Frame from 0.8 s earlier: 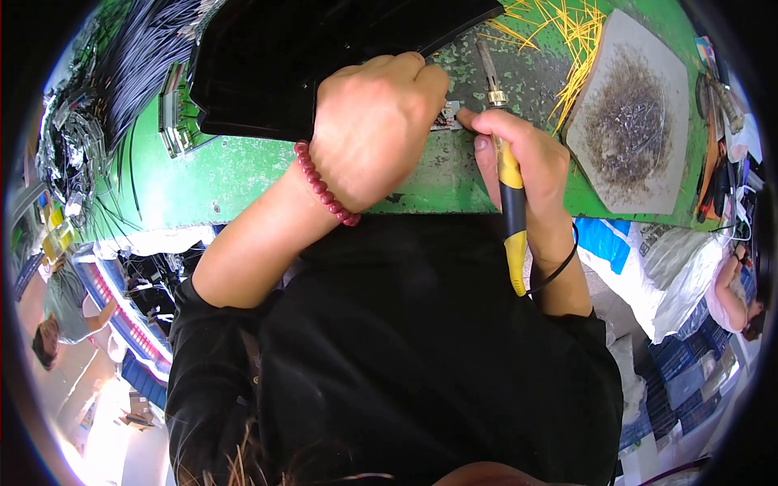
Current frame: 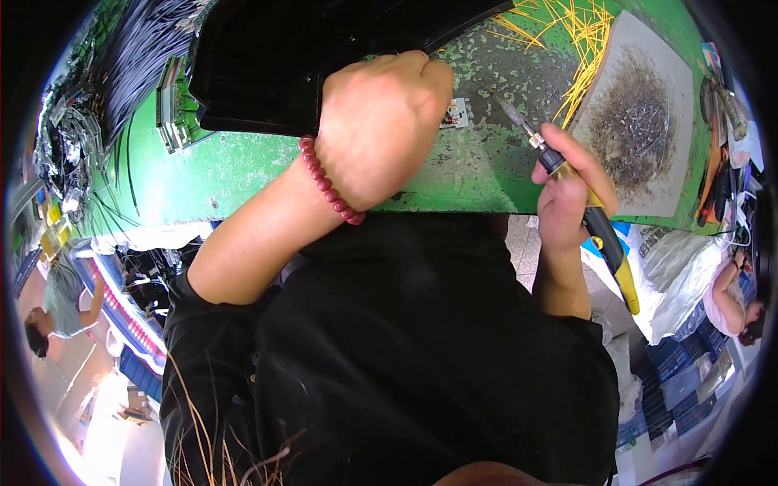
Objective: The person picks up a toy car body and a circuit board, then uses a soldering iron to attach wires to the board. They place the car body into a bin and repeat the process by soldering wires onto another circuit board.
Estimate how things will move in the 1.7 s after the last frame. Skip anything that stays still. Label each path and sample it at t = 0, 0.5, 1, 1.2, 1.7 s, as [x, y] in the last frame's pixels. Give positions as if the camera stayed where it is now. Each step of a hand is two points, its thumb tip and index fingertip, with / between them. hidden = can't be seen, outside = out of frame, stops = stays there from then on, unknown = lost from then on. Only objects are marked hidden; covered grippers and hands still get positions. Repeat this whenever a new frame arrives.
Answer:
yellow and black soldering iron: [577, 194] [567, 187] [575, 186] [574, 185] [520, 163]
right hand: [564, 178]/[546, 128] [533, 164]/[543, 146] [548, 168]/[556, 149] [551, 168]/[565, 140] [475, 121]/[496, 94]

